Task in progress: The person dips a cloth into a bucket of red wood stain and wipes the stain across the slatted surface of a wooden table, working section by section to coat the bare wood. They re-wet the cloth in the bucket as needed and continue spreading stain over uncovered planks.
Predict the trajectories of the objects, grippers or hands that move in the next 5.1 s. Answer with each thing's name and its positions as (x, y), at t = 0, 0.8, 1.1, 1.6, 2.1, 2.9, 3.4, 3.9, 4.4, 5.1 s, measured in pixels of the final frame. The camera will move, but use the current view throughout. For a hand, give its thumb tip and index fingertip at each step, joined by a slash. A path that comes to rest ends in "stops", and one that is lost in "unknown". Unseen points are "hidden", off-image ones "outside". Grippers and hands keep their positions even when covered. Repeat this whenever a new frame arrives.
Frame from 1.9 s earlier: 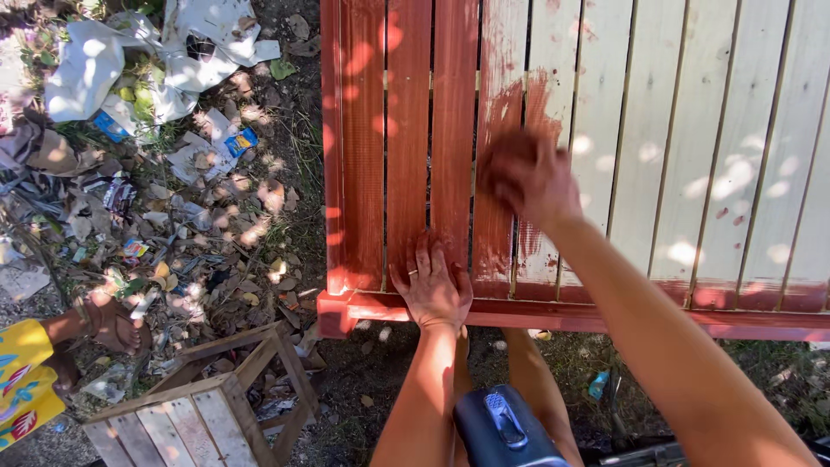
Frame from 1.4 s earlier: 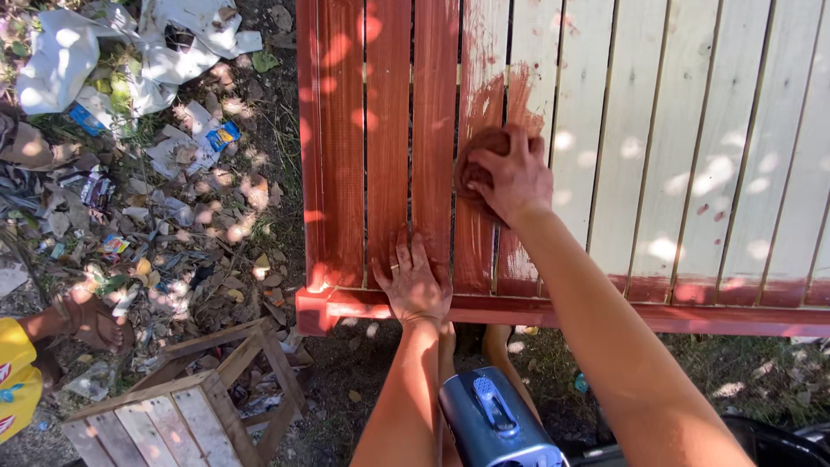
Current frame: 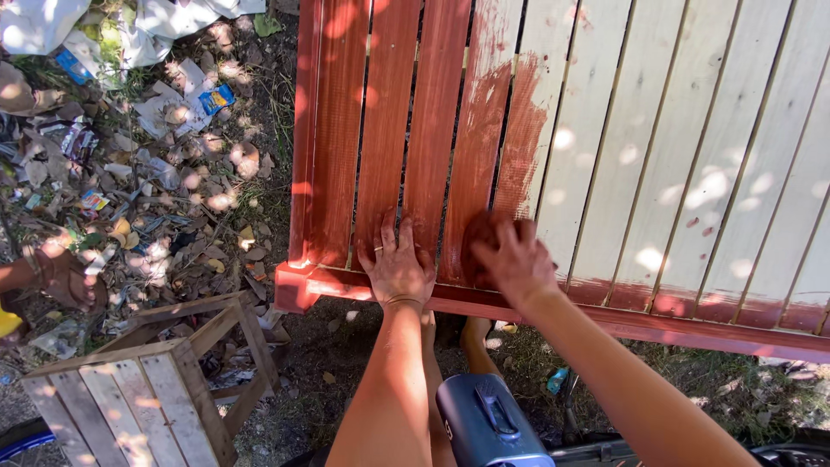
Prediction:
red-stained cloth rag: (493, 246) (504, 153) (462, 242) (501, 152) (544, 127) (535, 176) (516, 235) (532, 80) outside outside
left hand: (421, 260)/(404, 216) (430, 268)/(397, 208) (425, 262)/(396, 205) (429, 267)/(402, 212) (422, 265)/(402, 212) (416, 266)/(398, 217) (410, 263)/(398, 217) (410, 278)/(397, 244) (439, 73)/(435, 24) outside
right hand: (488, 272)/(477, 249) (492, 182)/(489, 156) (466, 257)/(447, 245) (491, 173)/(490, 152) (519, 129)/(539, 102) (522, 204)/(525, 166) (503, 255)/(502, 226) (509, 83)/(534, 50) outside outside

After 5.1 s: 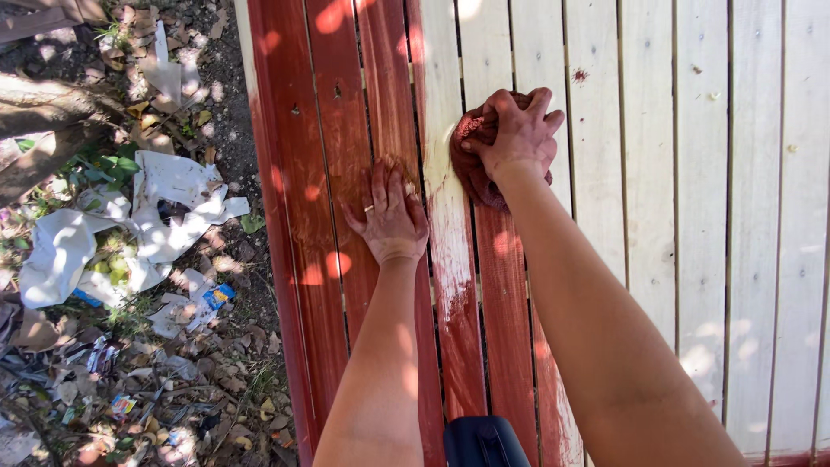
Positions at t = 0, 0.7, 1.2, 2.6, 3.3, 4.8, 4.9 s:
red-stained cloth rag: (493, 147) (477, 33) hidden (500, 241) (481, 17) outside (432, 8)
left hand: (412, 196)/(397, 157) (417, 214)/(403, 179) (417, 216)/(402, 180) (413, 203)/(402, 165) (418, 218)/(405, 186) (417, 211)/(409, 180) (415, 204)/(407, 170)
right hand: (468, 150)/(491, 113) (452, 28)/outside unknown

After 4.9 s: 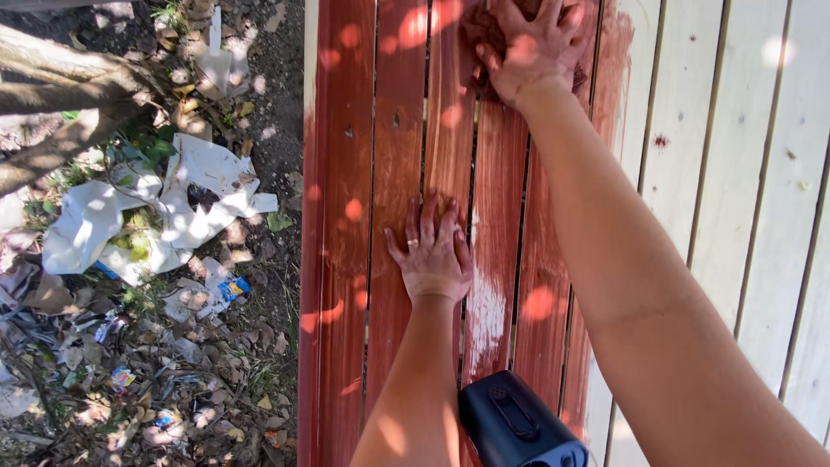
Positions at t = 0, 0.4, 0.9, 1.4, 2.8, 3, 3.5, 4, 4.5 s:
red-stained cloth rag: (512, 39) (501, 192) (483, 443) (462, 249) (424, 192) (423, 103) (407, 145) (399, 427) (390, 266)
left hand: (456, 236)/(453, 199) (449, 224)/(438, 183) (406, 316)/(373, 276) (318, 240)/(310, 232) (339, 245)/(326, 234) (341, 248)/(327, 238) (342, 246)/(330, 238) (334, 241)/(332, 230) (336, 244)/(330, 229)
right hand: (475, 48)/outside (468, 203)/(476, 177) (458, 449)/(463, 423) (439, 255)/(448, 234) (394, 196)/(403, 172) (389, 98)/(404, 66) (364, 166)/(371, 129) (363, 456)/(356, 429) (377, 295)/(370, 259)

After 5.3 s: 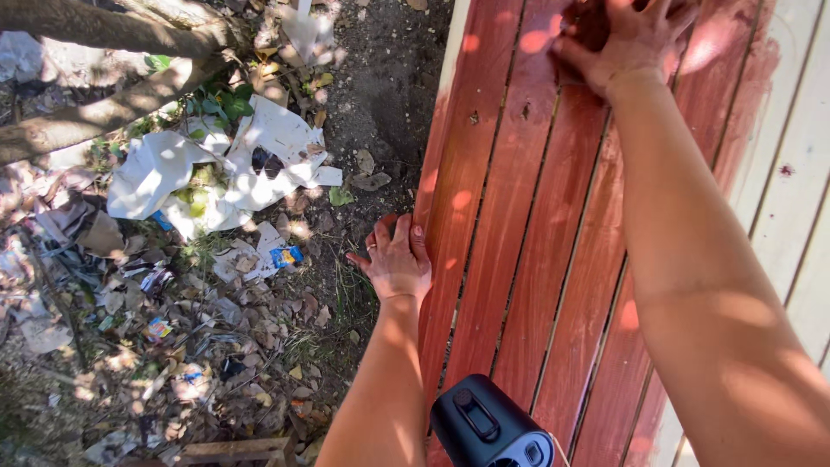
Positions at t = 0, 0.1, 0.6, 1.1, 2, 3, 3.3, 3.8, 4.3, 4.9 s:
red-stained cloth rag: (585, 80) (605, 50) (537, 293) outside (451, 430) (562, 374) (551, 401) (627, 429) outside (658, 372)
left hand: (415, 231)/(408, 218) (415, 227)/(408, 216) (420, 223)/(410, 205) (424, 370)/(412, 340) (363, 428)/(351, 412) (403, 445)/(386, 424) (441, 437)/(434, 415) (495, 438)/(490, 412) (562, 449)/(559, 412) (558, 454)/(558, 375)

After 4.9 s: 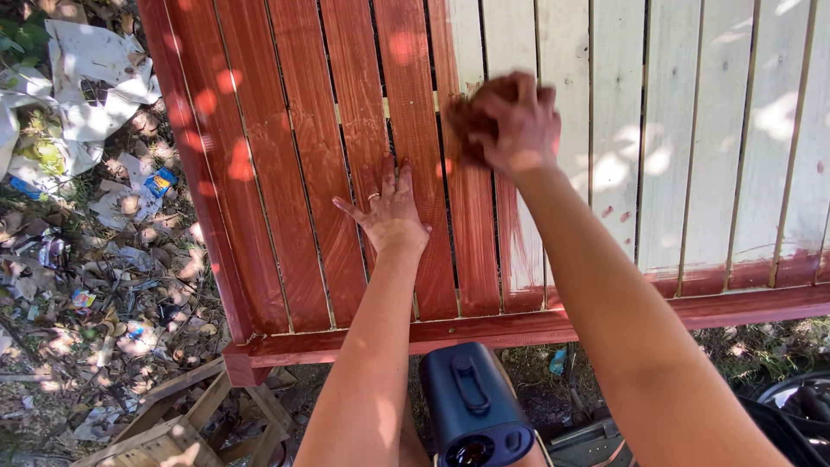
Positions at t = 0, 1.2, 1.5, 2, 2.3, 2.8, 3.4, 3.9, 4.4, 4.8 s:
red-stained cloth rag: (489, 122) (526, 265) (517, 167) (504, 35) (511, 222) (566, 260) (526, 243) (517, 154) (500, 20) (511, 268)
left hand: (427, 236)/(403, 163) (425, 227)/(405, 154) (418, 227)/(405, 154) (422, 229)/(404, 159) (403, 224)/(401, 151) (412, 226)/(399, 155) (404, 226)/(400, 154) stops
right hand: (477, 144)/(477, 120) (518, 292)/(514, 264) (502, 190)/(510, 157) (492, 68)/(490, 31) (501, 241)/(487, 222) (580, 281)/(555, 267) (592, 230)/(594, 196) (483, 185)/(472, 150) (474, 72)/(470, 14) (503, 305)/(486, 272)

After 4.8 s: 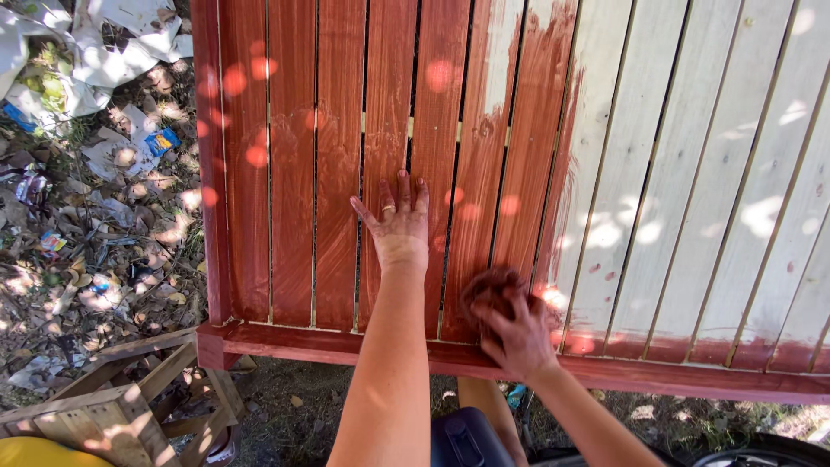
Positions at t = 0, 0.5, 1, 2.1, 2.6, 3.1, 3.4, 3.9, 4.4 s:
red-stained cloth rag: (497, 302) (479, 177) (502, 8) outside (505, 78) (507, 65) outside (528, 100) (525, 162)
left hand: (399, 243)/(421, 177) (406, 252)/(420, 185) (428, 191)/(410, 156) (447, 65)/outside (439, 66)/outside (443, 68)/outside (448, 58)/outside (442, 61)/outside (461, 47)/outside
right hand: (482, 336)/(473, 302) (451, 219)/(453, 172) (469, 35)/outside outside (468, 111)/(489, 60) (472, 67)/(496, 29) outside (498, 123)/(522, 83) (500, 170)/(523, 137)

